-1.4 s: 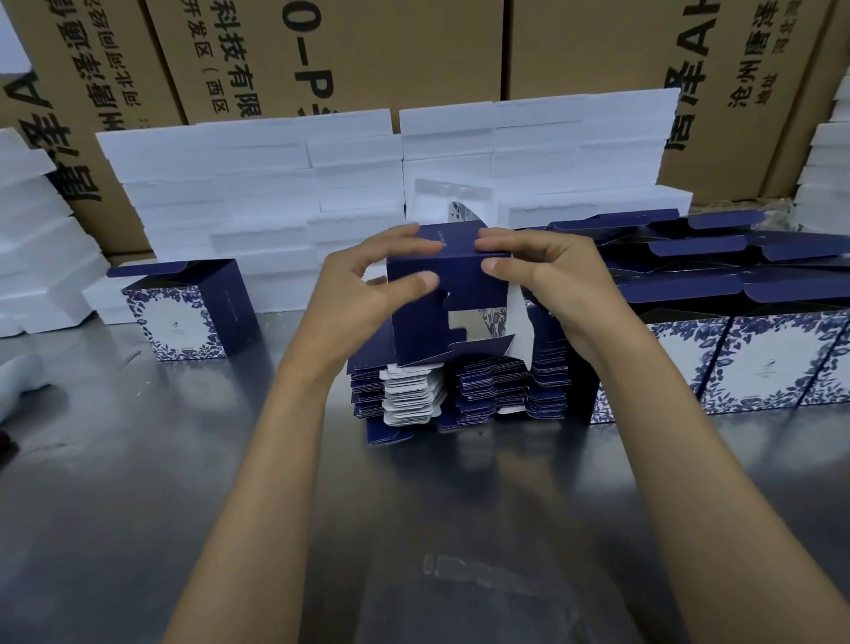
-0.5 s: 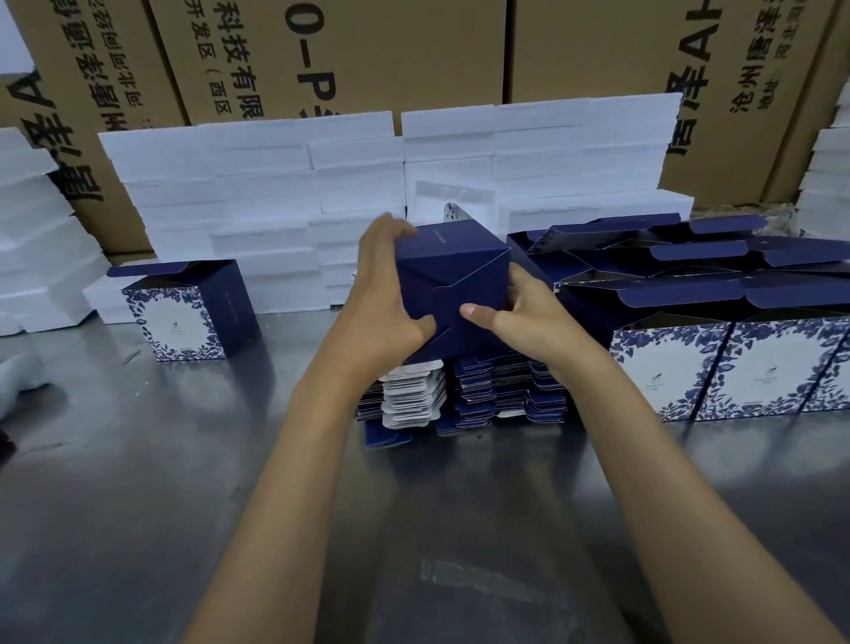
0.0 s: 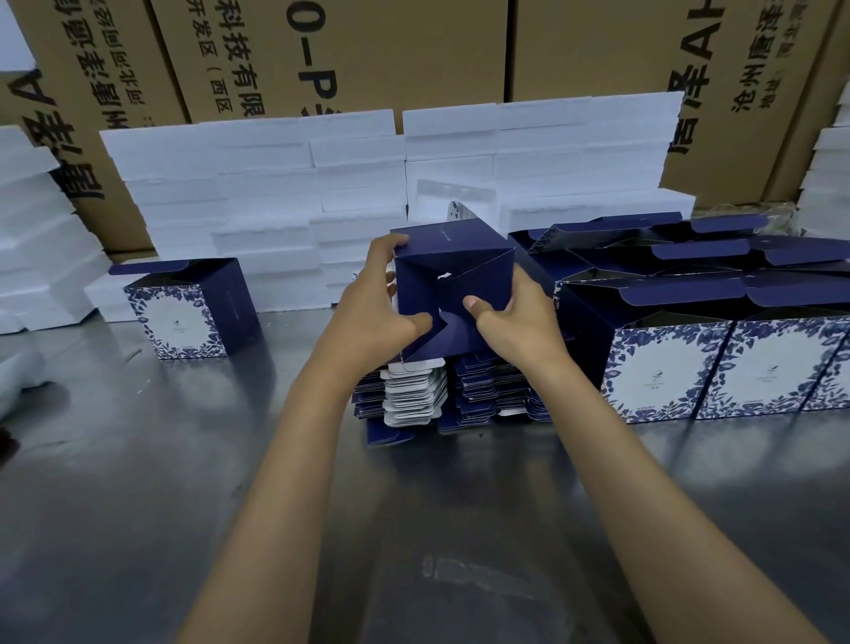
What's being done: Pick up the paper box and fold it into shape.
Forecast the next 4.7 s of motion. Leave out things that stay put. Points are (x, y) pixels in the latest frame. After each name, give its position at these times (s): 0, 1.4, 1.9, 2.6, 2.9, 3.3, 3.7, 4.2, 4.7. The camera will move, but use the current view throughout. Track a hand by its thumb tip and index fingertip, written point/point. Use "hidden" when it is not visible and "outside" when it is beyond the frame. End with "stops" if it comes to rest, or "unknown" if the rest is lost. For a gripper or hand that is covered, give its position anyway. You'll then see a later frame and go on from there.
navy floral paper box: (453, 287) (454, 286) (430, 243) (461, 303) (459, 317) (460, 327) stops
left hand: (425, 316)/(408, 238) (396, 243)/(402, 263) (458, 283)/(350, 175) (425, 230)/(431, 227) (404, 269)/(428, 260) (399, 266)/(424, 261) (377, 261)/(399, 253) (401, 255)/(396, 243) (401, 258)/(398, 247)
right hand: (468, 296)/(476, 274) (510, 220)/(487, 279) (523, 274)/(501, 239) (474, 253)/(502, 214) (475, 279)/(496, 210) (482, 302)/(475, 216) (485, 312)/(465, 220) (503, 223)/(470, 228) (482, 259)/(499, 305)

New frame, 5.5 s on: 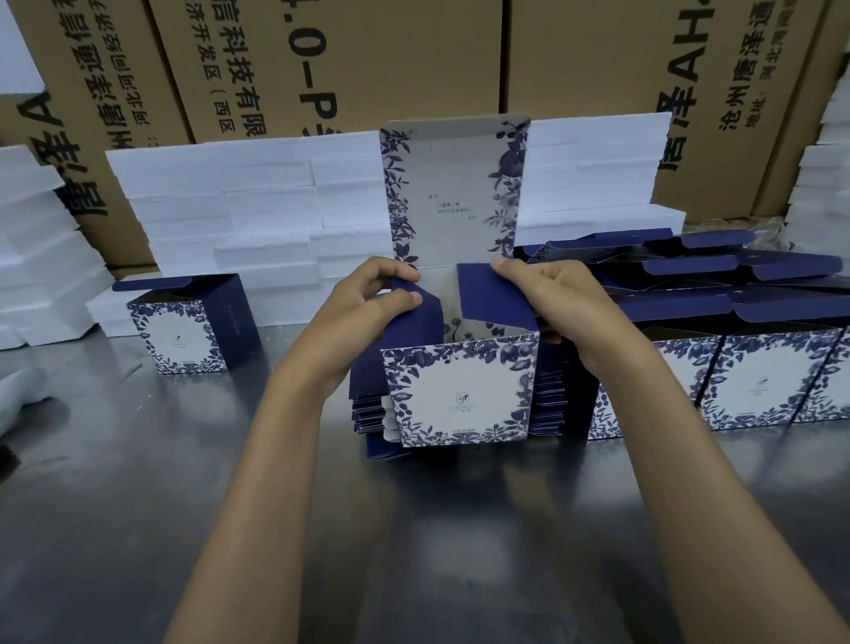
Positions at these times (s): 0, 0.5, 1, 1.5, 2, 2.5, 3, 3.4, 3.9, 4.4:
navy floral paper box: (460, 363) (473, 364) (484, 464) (511, 587) (519, 572) (520, 567) (530, 595) outside outside outside
left hand: (416, 297)/(418, 280) (427, 282)/(428, 267) (419, 328)/(418, 314) (423, 368)/(405, 390) (473, 376)/(485, 390) (463, 369)/(468, 384) (446, 365)/(450, 372) (503, 476)/(476, 471) (471, 524)/(477, 488) (424, 509)/(440, 488)
right hand: (492, 258)/(511, 299) (504, 250)/(508, 253) (520, 304)/(513, 283) (550, 374)/(506, 387) (476, 371)/(486, 387) (476, 371)/(489, 393) (496, 367)/(519, 384) (515, 409)/(538, 437) (526, 511)/(529, 482) (569, 531)/(561, 474)

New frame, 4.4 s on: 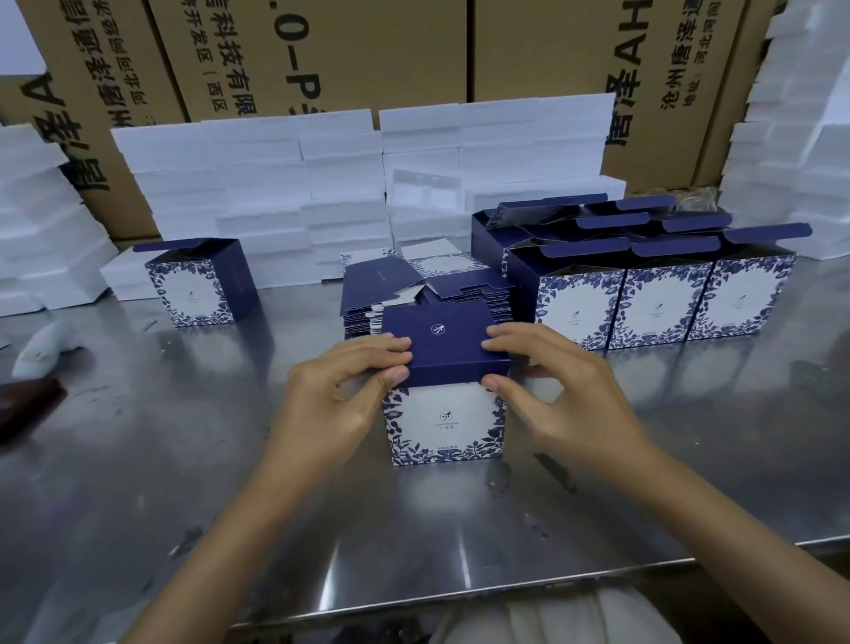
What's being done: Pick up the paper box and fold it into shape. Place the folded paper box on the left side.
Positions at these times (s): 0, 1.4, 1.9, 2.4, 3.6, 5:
navy floral paper box: (445, 385) (175, 312) (172, 307) stops
navy floral paper box: (379, 281) (379, 281) (379, 281) (381, 273) (414, 247) (411, 320)
left hand: (398, 371)/(407, 357) (197, 296)/(180, 284) (206, 288)/(182, 269) (414, 289)/(360, 272) (427, 286)/(377, 235) (350, 303)/(356, 296)
right hand: (491, 380)/(487, 345) (364, 384)/(359, 391) (373, 373)/(362, 382) (378, 357)/(373, 369) (484, 257)/(455, 275) (469, 298)/(452, 311)

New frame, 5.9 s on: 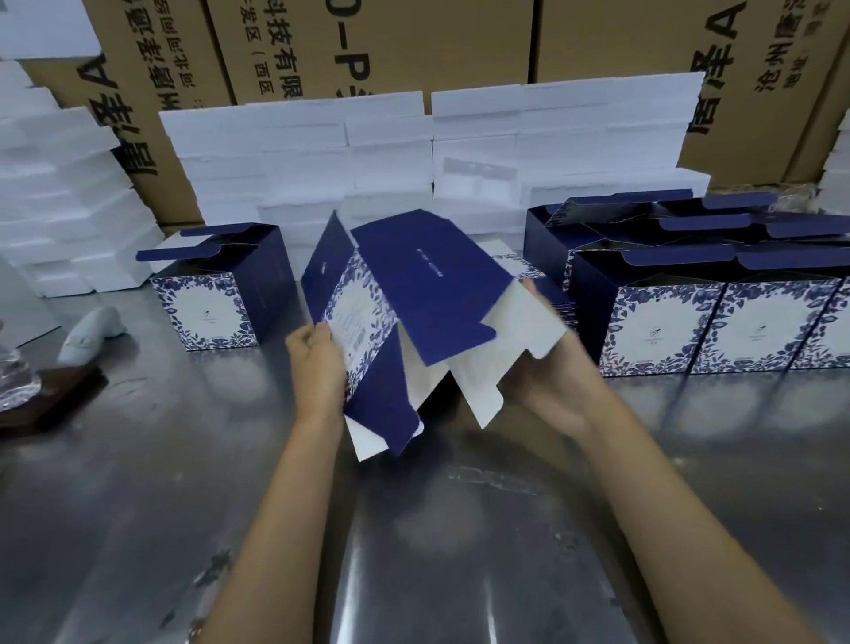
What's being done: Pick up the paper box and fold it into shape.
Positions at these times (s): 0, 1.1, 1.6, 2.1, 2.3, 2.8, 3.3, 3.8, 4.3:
navy floral paper box: (418, 312) (349, 363) (334, 370) (336, 366) (335, 365) (326, 365) stops
left hand: (321, 321)/(314, 319) (358, 298)/(355, 290) (362, 359)/(357, 317) (348, 372)/(373, 331) (328, 370)/(361, 336) (377, 317)/(359, 308) (364, 318)/(353, 309) stops
right hand: (502, 313)/(472, 306) (373, 370)/(368, 356) (368, 412)/(385, 367) (361, 398)/(378, 365) (355, 384)/(379, 369) (371, 406)/(404, 416) (366, 401)/(403, 411) (364, 378)/(404, 384) (353, 358)/(400, 370)

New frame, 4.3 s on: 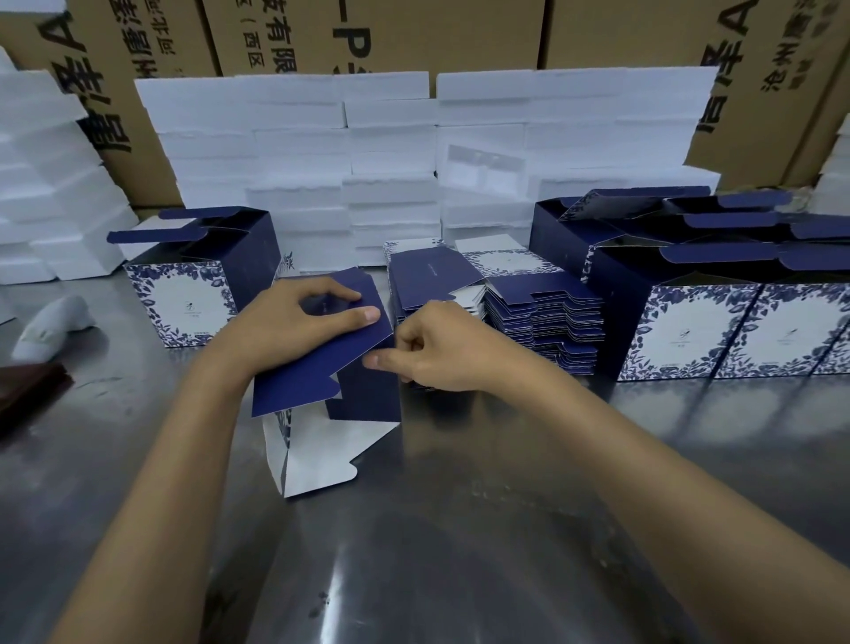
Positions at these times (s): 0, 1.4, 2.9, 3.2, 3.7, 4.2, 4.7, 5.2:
navy floral paper box: (332, 365) (347, 369) (319, 360) (316, 341) (322, 356) (315, 353) (331, 350) (346, 346)
left hand: (376, 310)/(367, 299) (341, 364)/(338, 343) (270, 339)/(267, 316) (257, 355)/(257, 332) (327, 410)/(292, 423) (317, 390)/(275, 324) (346, 403)/(277, 359) (340, 351)/(325, 313)
right hand: (367, 358)/(417, 372) (357, 361)/(350, 333) (399, 389)/(385, 393) (410, 357)/(400, 340) (412, 385)/(371, 317) (421, 396)/(390, 380) (373, 341)/(375, 305) (386, 376)/(387, 307)

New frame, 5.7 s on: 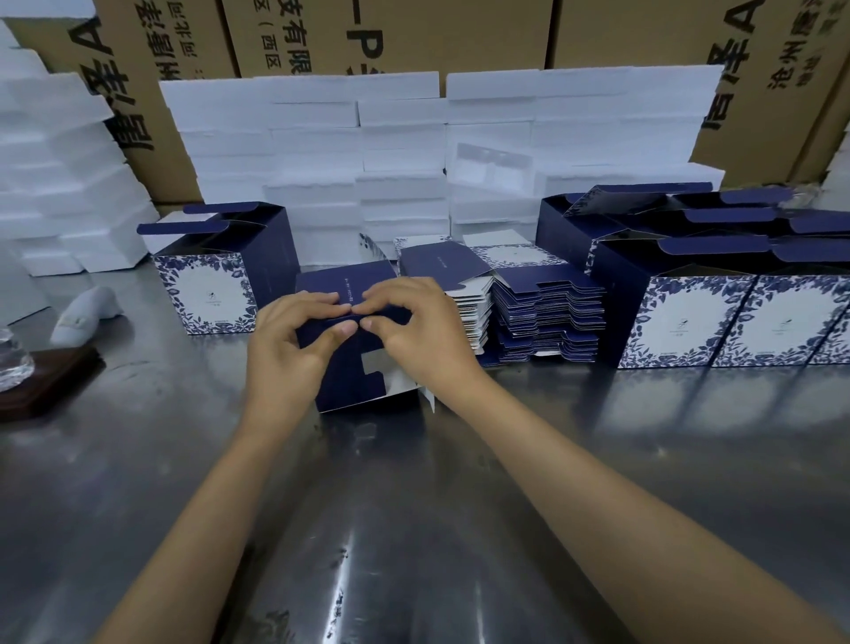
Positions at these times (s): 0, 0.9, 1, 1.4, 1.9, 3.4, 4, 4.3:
navy floral paper box: (356, 337) (359, 333) (360, 330) (361, 330) (359, 325) (360, 335) (354, 339) (368, 321)
left hand: (352, 327)/(349, 308) (379, 372)/(356, 343) (402, 409)/(363, 344) (375, 365)/(351, 334) (362, 370)/(351, 333) (305, 311)/(308, 291) (333, 325)/(321, 296) (372, 324)/(296, 269)
right hand: (370, 320)/(362, 310) (404, 318)/(392, 296) (408, 319)/(394, 294) (437, 344)/(413, 288) (381, 377)/(403, 318) (360, 347)/(414, 328) (378, 319)/(410, 333) (412, 297)/(416, 327)

